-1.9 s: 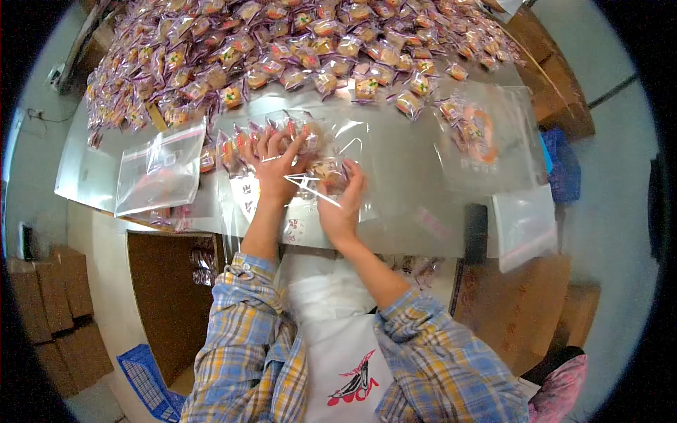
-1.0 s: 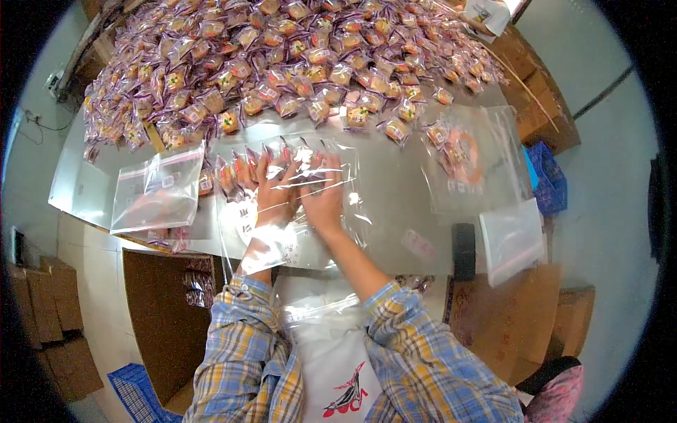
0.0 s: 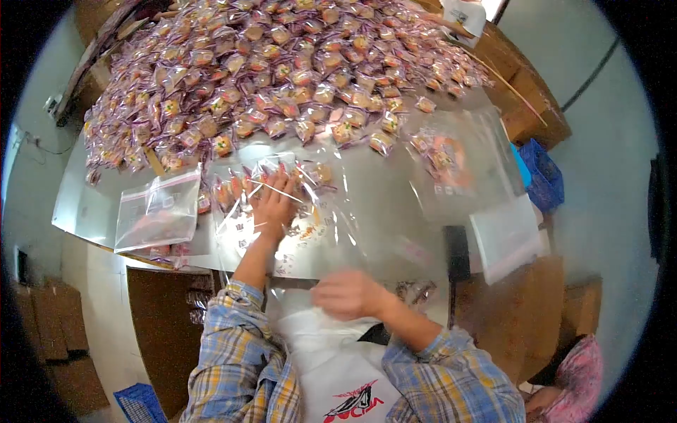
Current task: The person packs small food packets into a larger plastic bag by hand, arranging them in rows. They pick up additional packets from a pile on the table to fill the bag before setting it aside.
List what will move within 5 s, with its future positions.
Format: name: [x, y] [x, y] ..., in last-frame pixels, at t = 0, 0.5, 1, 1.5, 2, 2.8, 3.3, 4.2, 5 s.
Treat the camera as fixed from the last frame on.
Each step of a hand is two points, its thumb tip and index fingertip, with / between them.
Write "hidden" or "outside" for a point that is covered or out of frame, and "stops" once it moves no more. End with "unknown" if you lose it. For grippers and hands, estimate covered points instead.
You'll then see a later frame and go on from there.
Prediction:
large clear printed plastic bag: [277, 227] [278, 219] [287, 215] [279, 216] [283, 221] [292, 225] [292, 223] [289, 224] [287, 223]
purple-edged pastry packet with green label: [344, 134] [344, 134] [344, 134] [344, 134] [344, 145] [354, 171] [370, 179] [322, 215] [297, 229]
purple-edged pastry packet: [382, 142] [379, 139] [362, 151] [363, 148] hidden hidden [384, 162] stops
left hand: [290, 202]/[292, 177] [322, 195]/[324, 173] [324, 182]/[326, 167] [319, 187]/[316, 175] [321, 188]/[312, 177] [315, 187]/[312, 174] [315, 183]/[315, 172] [315, 188]/[312, 170] [315, 190]/[317, 172]
right hand: [323, 304]/[317, 302] [364, 164]/[375, 141] [350, 150]/[357, 137] [354, 147]/[356, 137] [360, 148]/[359, 143] [343, 173]/[355, 155] [364, 190]/[379, 168] [314, 223]/[332, 198] [300, 232]/[310, 213]

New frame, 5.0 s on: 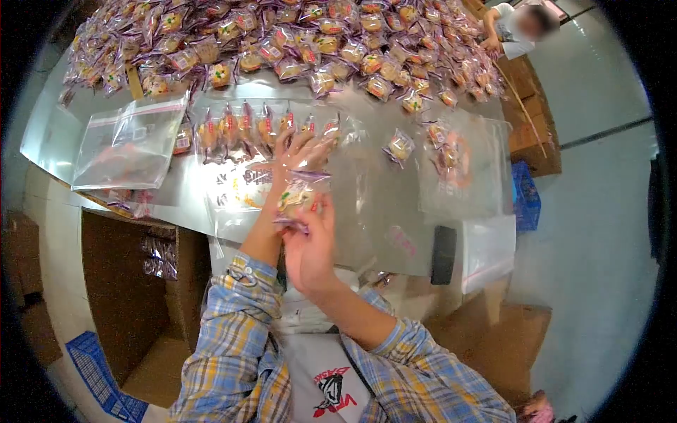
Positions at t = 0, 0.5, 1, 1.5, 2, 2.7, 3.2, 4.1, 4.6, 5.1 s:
large clear printed plastic bag: [280, 185] [280, 185] [280, 182] [286, 184] [288, 187] [287, 187] [280, 181] [302, 189] [297, 192] [302, 184]
purple-edged pastry packet with green label: [299, 201] [308, 193] [316, 182] [342, 176] [332, 158] [332, 135] [342, 131] [353, 132] stops
left hand: [321, 153]/[333, 135] [321, 157]/[329, 135] [321, 154]/[325, 135] [319, 152]/[321, 138] [323, 157]/[325, 143] [342, 173]/[347, 143] [341, 150]/[346, 126] [331, 158]/[332, 135] [354, 174]/[356, 146] [354, 160]/[351, 125]
right hand: [304, 206]/[315, 183] [306, 201]/[315, 174] [333, 189]/[338, 168] [336, 180]/[356, 163] [322, 164]/[349, 145] [364, 199]/[373, 183] [352, 215]/[355, 208] [427, 208]/[412, 182] [388, 153]/[408, 136] [380, 162]/[398, 144]

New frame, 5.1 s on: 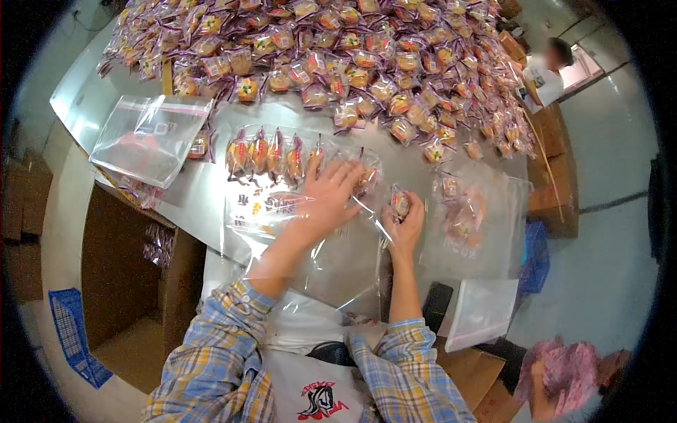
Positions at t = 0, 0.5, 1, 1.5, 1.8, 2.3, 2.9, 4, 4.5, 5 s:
large clear printed plastic bag: [303, 217] [302, 219] [305, 223] [305, 232] [308, 229] [294, 232] [294, 230] [294, 227] stops
purple-edged pastry packet: [399, 204] [401, 204] [416, 324] [291, 297] [289, 293] [319, 278] [326, 243] [308, 206] [308, 199] [304, 205]
left hand: [359, 203]/[362, 168] [327, 181]/[336, 156] [309, 194]/[317, 171] [304, 197]/[299, 164] [301, 196]/[296, 165] [303, 201]/[280, 167] [304, 203]/[267, 165] [284, 185]/[263, 150] [287, 189]/[287, 164] [292, 174]/[292, 150]
right hand: [388, 208]/[409, 193] [391, 206]/[412, 193] [457, 316]/[408, 292] [316, 296]/[282, 290] [285, 307]/[292, 270] [324, 298]/[315, 266] [316, 266]/[337, 228] [307, 194]/[323, 181] [289, 204]/[311, 179] [291, 214]/[307, 185]

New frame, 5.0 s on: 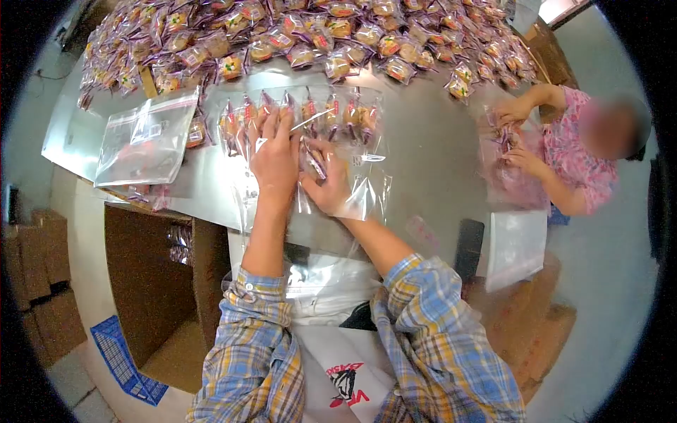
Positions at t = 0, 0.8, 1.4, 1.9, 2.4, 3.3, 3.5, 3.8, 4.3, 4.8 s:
purple-edged pastry packet: [313, 162] [312, 155] [315, 145] [334, 171] [309, 131] [304, 120] [301, 113] [301, 111] stops
left hand: [294, 134]/[288, 110] [293, 140]/[304, 115] [292, 137]/[286, 117] [293, 138]/[278, 115] [288, 134]/[270, 117] [281, 140]/[277, 119] [280, 139]/[276, 115] [284, 140]/[283, 115] [299, 134]/[285, 106] [304, 126]/[295, 105]
right hand: [302, 174]/[311, 141] [297, 169]/[309, 136] [296, 135]/[314, 111] [319, 178]/[335, 151] [288, 149]/[318, 118] [296, 137]/[297, 105] [295, 134]/[296, 103] [300, 137]/[297, 106] [305, 125]/[297, 102] [323, 119]/[322, 93]

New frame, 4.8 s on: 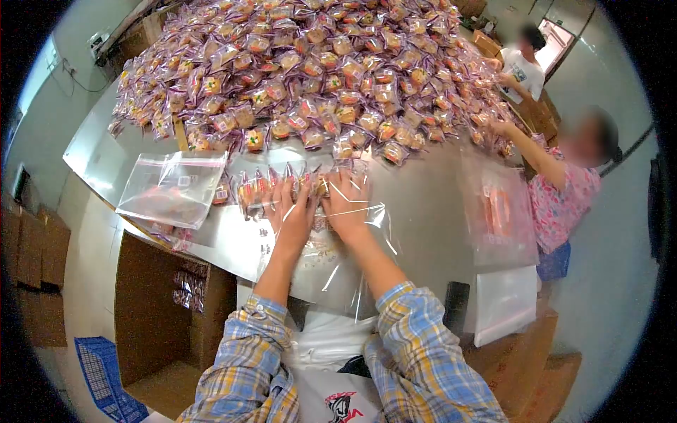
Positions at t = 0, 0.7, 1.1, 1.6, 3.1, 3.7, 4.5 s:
right hand: [328, 195]/[329, 173] [324, 194]/[321, 170] [332, 188]/[329, 164] [353, 192]/[352, 181] [340, 297]/[316, 276] [348, 146]/[345, 121] [355, 123]/[368, 102]

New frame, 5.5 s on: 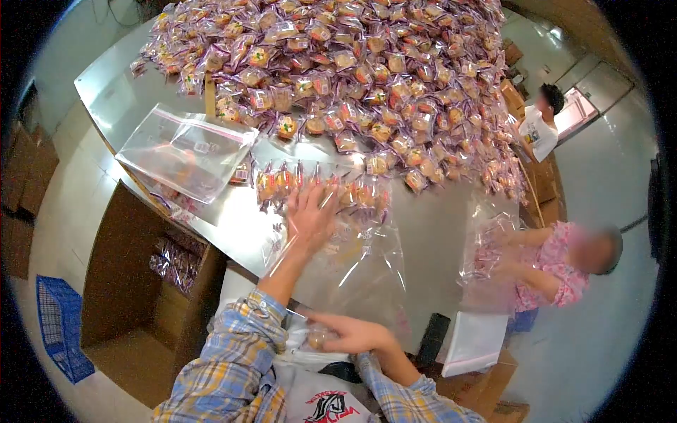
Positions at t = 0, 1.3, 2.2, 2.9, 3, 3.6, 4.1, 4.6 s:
purple-edged pastry packet: [319, 336] [350, 200] [354, 196] [350, 190] [349, 190] [344, 195] [338, 197] [333, 196]
left hand: [331, 208]/[336, 186] [321, 209]/[329, 188] [336, 209]/[339, 191] [327, 207]/[339, 181] [326, 207]/[336, 181] [322, 207]/[334, 176] [322, 211]/[328, 183] [316, 207]/[323, 183]
right hand: [317, 342]/[303, 307] [339, 205]/[355, 188] [349, 206]/[354, 179] [346, 203]/[355, 186] [348, 201]/[357, 186] [341, 211]/[339, 175] [338, 212]/[337, 179] [332, 207]/[337, 181]

